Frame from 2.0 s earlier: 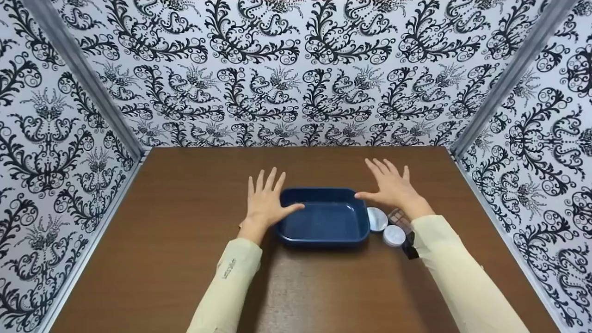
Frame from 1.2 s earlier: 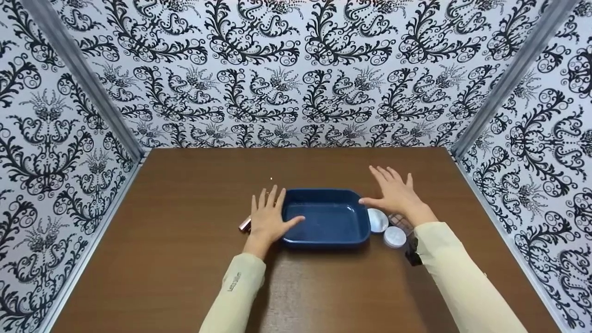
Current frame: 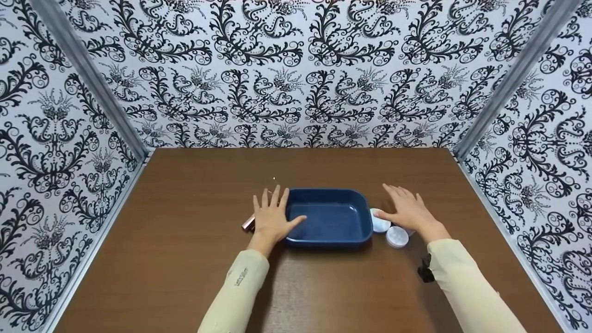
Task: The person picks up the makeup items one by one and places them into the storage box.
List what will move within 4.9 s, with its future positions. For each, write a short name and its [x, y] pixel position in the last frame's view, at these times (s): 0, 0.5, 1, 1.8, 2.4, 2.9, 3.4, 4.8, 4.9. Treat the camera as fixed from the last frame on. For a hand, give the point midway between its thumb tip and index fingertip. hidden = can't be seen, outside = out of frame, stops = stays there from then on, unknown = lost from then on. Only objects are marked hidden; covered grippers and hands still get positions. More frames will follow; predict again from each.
small white round jar: [397, 238] [397, 238] [397, 238] [397, 238] [397, 237] [397, 236] [397, 236] [396, 215] [395, 212]
right hand: [380, 201] [386, 213] [391, 226] [395, 236] [396, 238] [396, 238] [397, 238] [395, 216] [393, 213]

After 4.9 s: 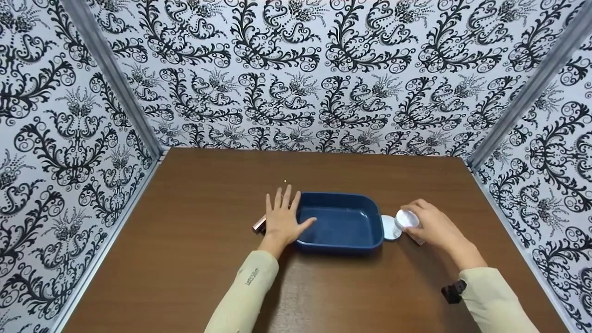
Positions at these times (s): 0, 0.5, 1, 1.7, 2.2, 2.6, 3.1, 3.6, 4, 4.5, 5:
small white round jar: [407, 220] [394, 210] [383, 205] [364, 201] [347, 198] [337, 197] [327, 200] [317, 206] [311, 212] [308, 213] [306, 213]
right hand: [405, 221] [392, 211] [381, 206] [361, 202] [345, 199] [335, 199] [324, 203] [315, 211] [308, 216] stops

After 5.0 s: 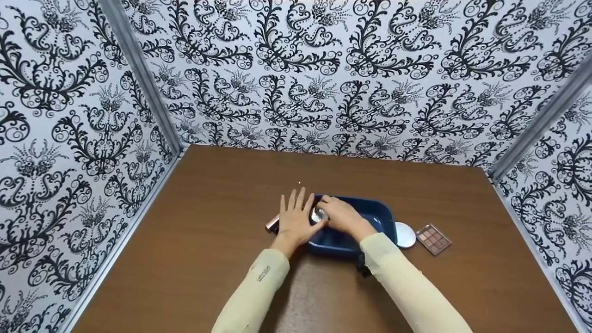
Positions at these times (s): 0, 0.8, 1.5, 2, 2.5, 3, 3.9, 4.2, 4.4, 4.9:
right hand: [320, 218] [332, 212] [354, 207] [370, 210] [383, 214] [392, 216] [401, 226] [399, 228] [400, 228] [403, 232]

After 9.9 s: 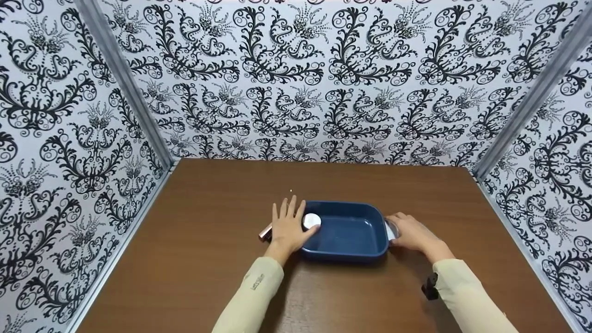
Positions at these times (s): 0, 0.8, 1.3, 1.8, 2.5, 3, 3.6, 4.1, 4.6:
flat white round compact: [392, 229] [395, 220] [393, 216] [389, 212] [374, 209] [358, 209] [349, 214] [340, 217] [333, 223]
right hand: [387, 233] [393, 223] [393, 218] [389, 215] [373, 211] [357, 212] [348, 216] [339, 219] [332, 227]

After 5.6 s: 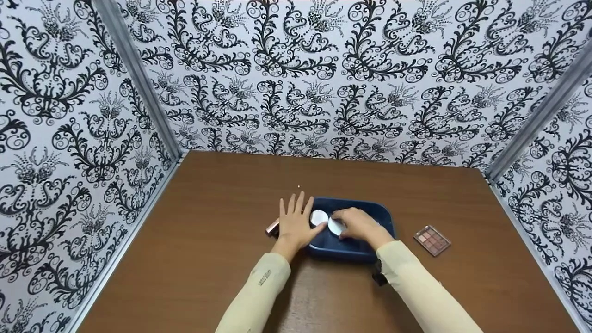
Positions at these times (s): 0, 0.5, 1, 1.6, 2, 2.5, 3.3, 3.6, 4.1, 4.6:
right hand: [336, 230] [335, 230] [333, 226] [345, 215] [354, 209] [371, 206] [396, 209] [404, 215] [413, 224] [422, 231]

